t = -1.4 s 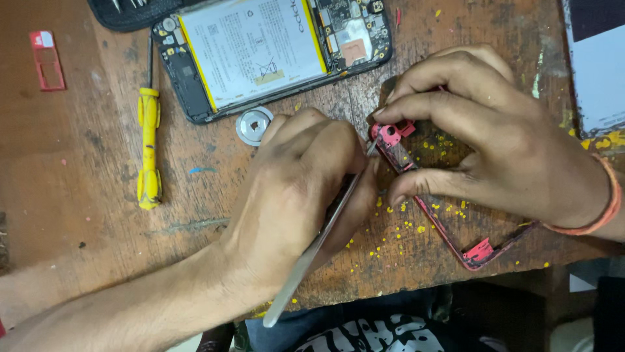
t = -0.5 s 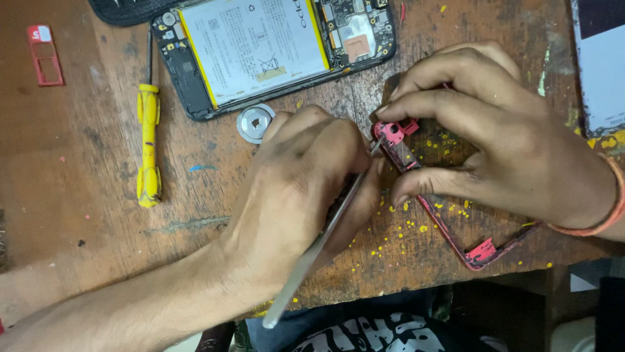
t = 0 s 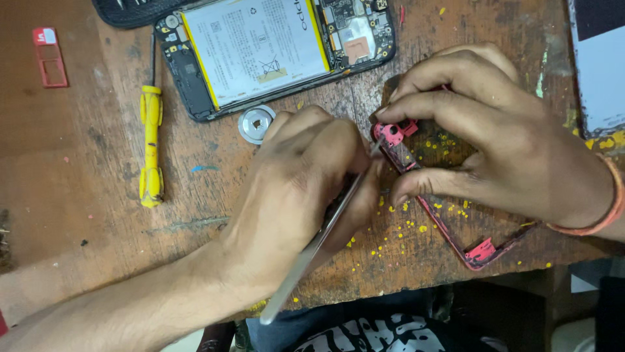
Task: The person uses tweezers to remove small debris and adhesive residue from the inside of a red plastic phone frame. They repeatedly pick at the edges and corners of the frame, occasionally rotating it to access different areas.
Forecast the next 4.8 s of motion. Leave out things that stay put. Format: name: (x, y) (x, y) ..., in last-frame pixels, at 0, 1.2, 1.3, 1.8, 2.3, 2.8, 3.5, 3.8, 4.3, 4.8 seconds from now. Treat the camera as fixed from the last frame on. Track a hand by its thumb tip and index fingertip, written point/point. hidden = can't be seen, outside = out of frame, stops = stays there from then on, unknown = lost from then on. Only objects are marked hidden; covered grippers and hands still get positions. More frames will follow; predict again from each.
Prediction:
metal tweezers: (321, 235) (318, 238) (320, 240) (320, 243) (326, 241) (324, 252) (323, 242) (292, 206) (346, 192) (338, 229)
red plastic phone frame: (458, 175) (455, 176) (456, 175) (457, 175) (457, 174) (457, 175) (454, 177) (455, 183) (459, 219) (476, 191)
left hand: (375, 175)/(353, 176) (378, 170)/(352, 175) (374, 176)/(354, 178) (381, 187)/(362, 186) (379, 189)/(354, 187) (373, 193)/(356, 198) (379, 190)/(362, 191) (356, 142)/(326, 133) (366, 165)/(394, 144) (366, 206)/(390, 190)
right hand: (408, 198)/(390, 117) (406, 199)/(390, 117) (406, 201)/(390, 117) (408, 197)/(391, 116) (408, 197)/(391, 116) (407, 195)/(392, 113) (404, 199)/(392, 120) (401, 202)/(404, 149) (395, 216)/(404, 172) (413, 208)/(414, 200)

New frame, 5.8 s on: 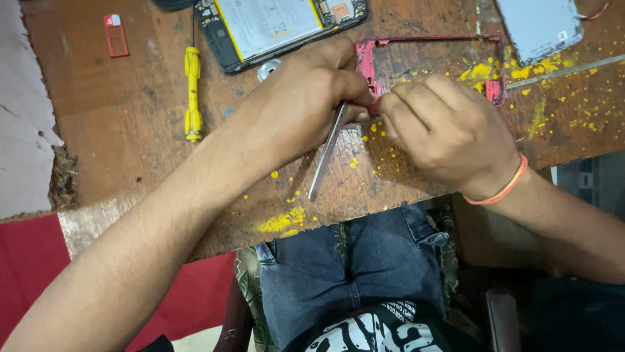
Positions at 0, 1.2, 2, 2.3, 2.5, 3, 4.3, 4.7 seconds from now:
metal tweezers: (335, 127) (331, 129) (333, 129) (333, 129) (332, 128) (333, 127) (378, 132) (352, 131)
left hand: (361, 117)/(363, 101) (360, 120)/(370, 98) (359, 118)/(369, 98) (362, 119)/(370, 97) (362, 119)/(372, 99) (362, 117)/(370, 99) (410, 110)/(421, 81) (386, 93)/(346, 104)
right hand: (387, 111)/(391, 98) (391, 114)/(397, 103) (392, 107)/(395, 96) (383, 119)/(387, 101) (392, 129)/(398, 116) (390, 123)/(394, 105) (552, 190)/(564, 182) (466, 240)/(462, 231)

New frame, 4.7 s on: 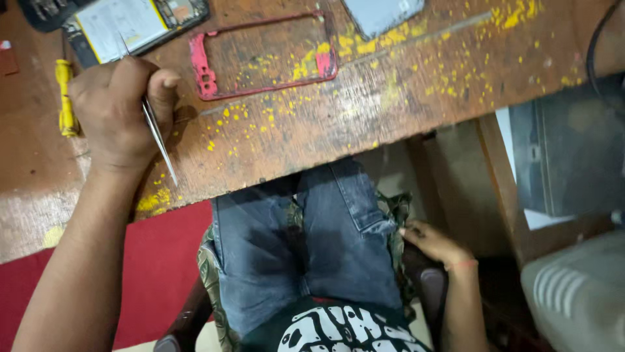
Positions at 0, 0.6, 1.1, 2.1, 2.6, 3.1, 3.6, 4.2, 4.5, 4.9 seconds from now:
metal tweezers: (148, 112) (145, 116) (140, 103) (130, 97) (153, 106) (148, 64) (88, 72) (102, 68) (123, 79) (122, 80)
red plastic phone frame: (264, 56) (264, 56) (264, 56) (264, 56) (274, 85) (265, 75) (273, 74) (265, 81) (265, 84) (263, 87)
left hand: (166, 78)/(147, 91) (149, 66)/(136, 92) (135, 50)/(127, 79) (139, 50)/(137, 77) (179, 70)/(168, 68) (151, 59)/(152, 24) (138, 40)/(140, 18) (151, 42)/(137, 21) (166, 62)/(146, 42) (166, 63)/(143, 46)
right hand: (400, 226)/(405, 218) (450, 212)/(450, 204) (448, 64)/(447, 50) (395, 68)/(405, 54) (263, 107)/(256, 18) (252, 119)/(235, 43) (252, 146)/(241, 87) (218, 97)/(186, 9) (220, 93)/(191, 16) (219, 94)/(190, 17)

